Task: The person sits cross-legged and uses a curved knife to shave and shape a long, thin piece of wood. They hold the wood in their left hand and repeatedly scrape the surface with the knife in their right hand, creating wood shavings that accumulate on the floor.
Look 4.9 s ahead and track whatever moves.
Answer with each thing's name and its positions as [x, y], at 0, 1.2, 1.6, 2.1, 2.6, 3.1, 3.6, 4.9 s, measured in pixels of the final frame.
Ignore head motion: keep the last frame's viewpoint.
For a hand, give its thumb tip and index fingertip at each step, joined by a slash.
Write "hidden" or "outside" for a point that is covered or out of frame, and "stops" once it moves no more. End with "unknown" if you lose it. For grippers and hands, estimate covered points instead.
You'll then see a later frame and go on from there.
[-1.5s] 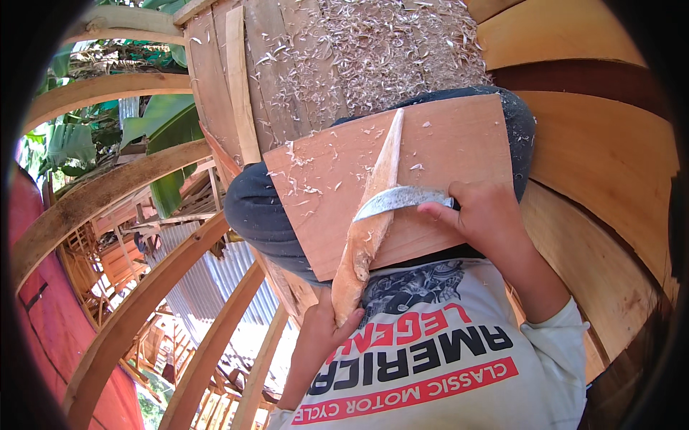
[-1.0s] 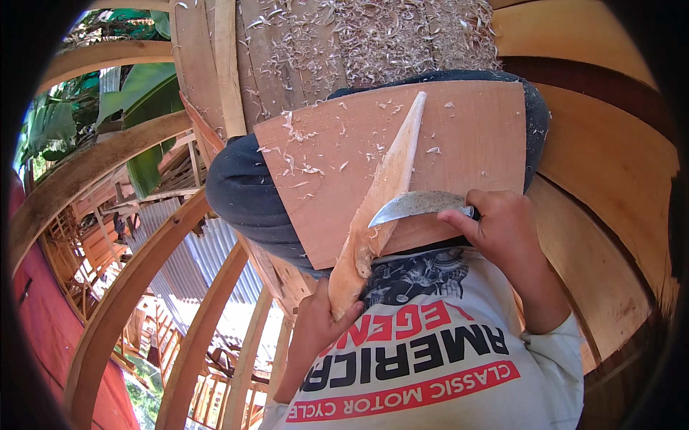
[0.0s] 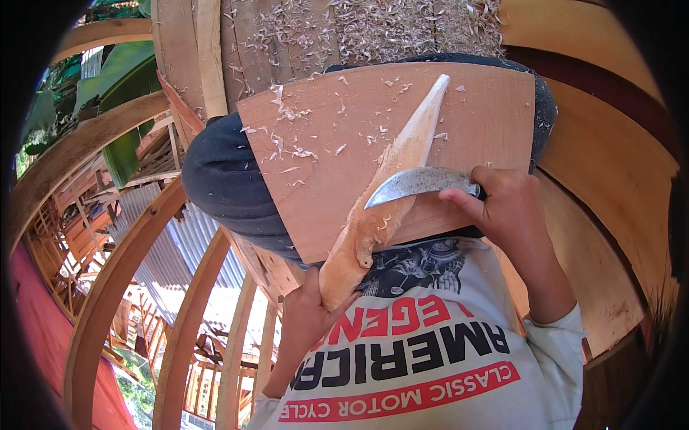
curved knife: [436, 180] [434, 189] [462, 141] [453, 168] [486, 98] [443, 207] [473, 150] [447, 205]
left hand: [358, 294]/[325, 282] [362, 293]/[328, 276] [364, 289]/[330, 279] [366, 287]/[330, 277] [367, 287]/[331, 278] [369, 293]/[335, 282] [371, 291]/[337, 280] [371, 297]/[338, 280]
right hand: [444, 189]/[483, 186] [446, 207]/[475, 196] [467, 164]/[500, 160] [463, 181]/[498, 176] [489, 118]/[521, 124] [458, 215]/[490, 213] [486, 159]/[517, 165] [454, 215]/[491, 205]

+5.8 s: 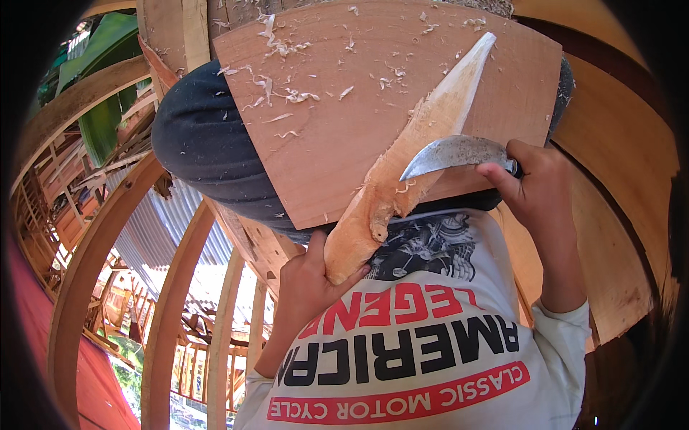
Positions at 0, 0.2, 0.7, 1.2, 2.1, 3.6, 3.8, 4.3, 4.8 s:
long tapered wood piece: [411, 161] [413, 152] [421, 159] [431, 170] [430, 176] [427, 156] [424, 150] [418, 127] [398, 139]
curved knife: [472, 150] [477, 123] [479, 146] [563, 22] [589, 59] [534, 95] [463, 148] [496, 62] [505, 77]
left hand: [367, 267]/[330, 243] [370, 262]/[332, 238] [366, 269]/[342, 237] [362, 271]/[349, 234] [358, 276]/[354, 238] [354, 265]/[363, 237] [346, 264]/[366, 241] [350, 250]/[371, 230] [345, 251]/[358, 236]
right hand: [470, 170]/[511, 167] [478, 136]/[520, 138] [493, 145]/[528, 155] [558, 46]/[573, 87] [581, 90]/[588, 132] [528, 116]/[539, 136] [461, 165]/[500, 165] [495, 79]/[531, 95] [517, 100]/[521, 114]

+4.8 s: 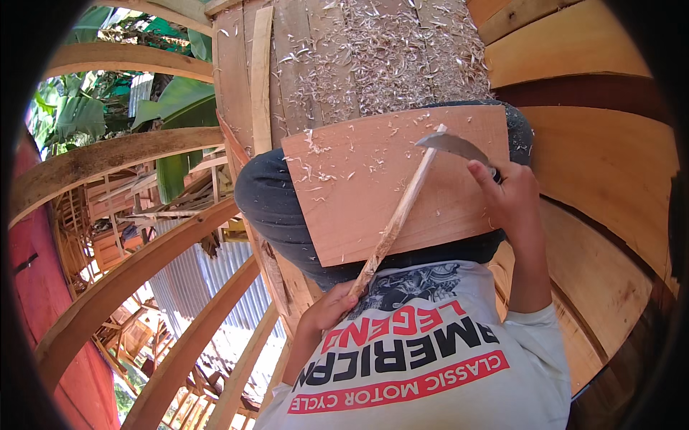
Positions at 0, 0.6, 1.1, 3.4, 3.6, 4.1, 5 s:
long tapered wood piece: [402, 213] [380, 191] [330, 71] [427, 59] [431, 62] [435, 38] [492, 37]
curved knife: [466, 149] [467, 99] [498, 122] [523, 104] [525, 104] [512, 108] [483, 154]
left hand: [356, 295]/[371, 292] [345, 308]/[350, 304] [357, 219]/[322, 192] [450, 166]/[438, 129] [482, 205]/[473, 181] [485, 197]/[482, 194] [474, 233]/[474, 171]
right hand: [472, 164]/[490, 176] [482, 121]/[490, 137] [486, 131]/[492, 160] [473, 157]/[507, 157] [476, 152]/[509, 154] [474, 151]/[496, 157] [492, 171]/[503, 153]

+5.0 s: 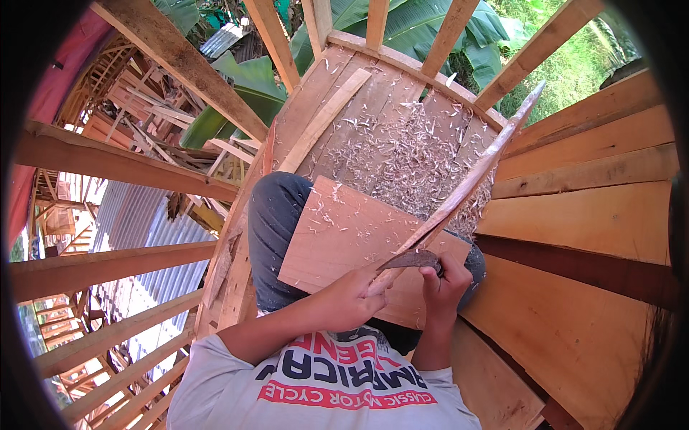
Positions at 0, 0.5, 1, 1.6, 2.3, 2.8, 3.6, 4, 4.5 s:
long tapered wood piece: [463, 189] [451, 177] [465, 186] [457, 180] [453, 174] [458, 182] [451, 182] [447, 191] [452, 190]
curved knife: [418, 258] [407, 255] [411, 261] [415, 259] [399, 250] [400, 249] [407, 251] [474, 233] [402, 256]
left hand: [384, 299]/[404, 263] [382, 298]/[397, 272] [386, 294]/[391, 280] [386, 300]/[390, 283] [378, 294]/[388, 281] [368, 298]/[377, 286] [380, 296]/[383, 284] [380, 307]/[387, 297] [377, 303]/[382, 291]
right hand: [416, 268]/[434, 266] [399, 264]/[407, 268] [403, 269]/[406, 273] [407, 290]/[404, 287] [405, 299]/[396, 275] [402, 292]/[396, 297] [401, 287]/[397, 294] [438, 261]/[429, 270] [397, 290]/[395, 293]

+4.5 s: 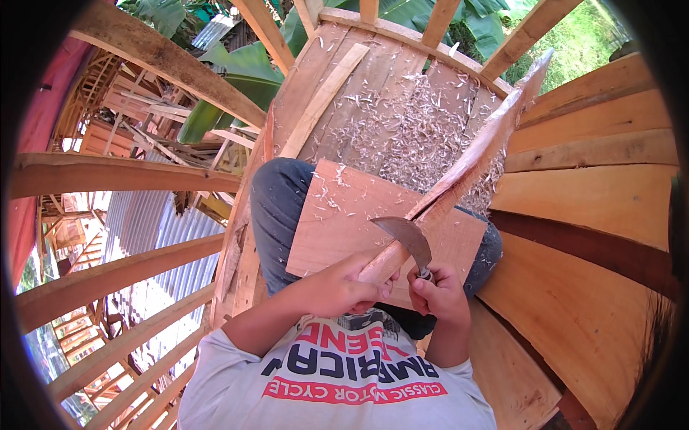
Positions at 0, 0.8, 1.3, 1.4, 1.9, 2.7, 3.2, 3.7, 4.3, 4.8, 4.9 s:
long tapered wood piece: [465, 170] [467, 171] [461, 180] [457, 170] [467, 186] [452, 155] [455, 162] [456, 172] [452, 174] [427, 147] [441, 147]
curved knife: [415, 242] [421, 242] [510, 221] [443, 249] [534, 219] [457, 235] [409, 259] [398, 270] [402, 272] [435, 247] [434, 246]
left hand: [390, 295]/[395, 281] [390, 301]/[393, 285] [385, 310]/[392, 296] [389, 304]/[394, 290] [384, 314]/[391, 301] [384, 282]/[389, 259] [373, 278]/[374, 252] [367, 280]/[367, 252] [372, 286]/[371, 264] [364, 276]/[365, 254] [363, 268]/[361, 244]
right hand: [411, 278]/[409, 280] [416, 282]/[412, 287] [480, 257]/[472, 274] [432, 286]/[432, 299] [511, 247]/[498, 264] [432, 276]/[433, 287] [400, 273]/[398, 268] [387, 281]/[403, 282] [391, 278]/[422, 274] [424, 260]/[425, 283] [419, 257]/[416, 277]

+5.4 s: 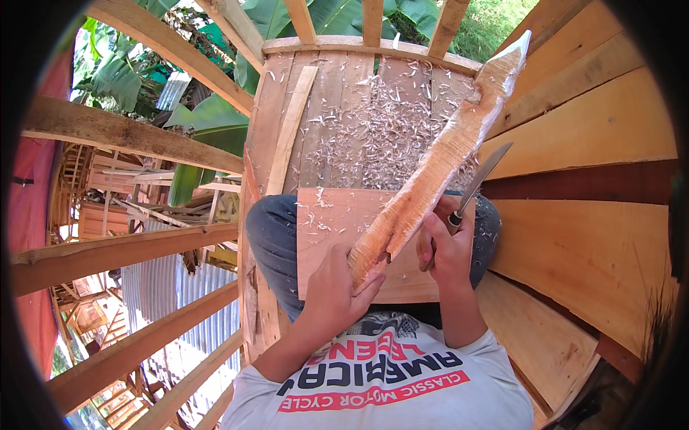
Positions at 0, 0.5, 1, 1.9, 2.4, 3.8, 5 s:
long tapered wood piece: [441, 163] [434, 165] [409, 154] [388, 153] [393, 142] [430, 136] [423, 147]
curved knife: [474, 187] [453, 196] [402, 236] [409, 224] [388, 244] [461, 171] [443, 186]
left hand: [379, 276]/[356, 249] [355, 262]/[338, 241] [351, 268]/[332, 244] [349, 277]/[331, 254] [359, 276]/[342, 252] [342, 314]/[359, 290] [379, 264]/[393, 256]
right hand: [429, 213]/[426, 197] [416, 226]/[414, 223] [398, 250]/[426, 245] [402, 233]/[441, 229] [390, 252]/[422, 248] [428, 196]/[420, 186] [399, 227]/[397, 209]

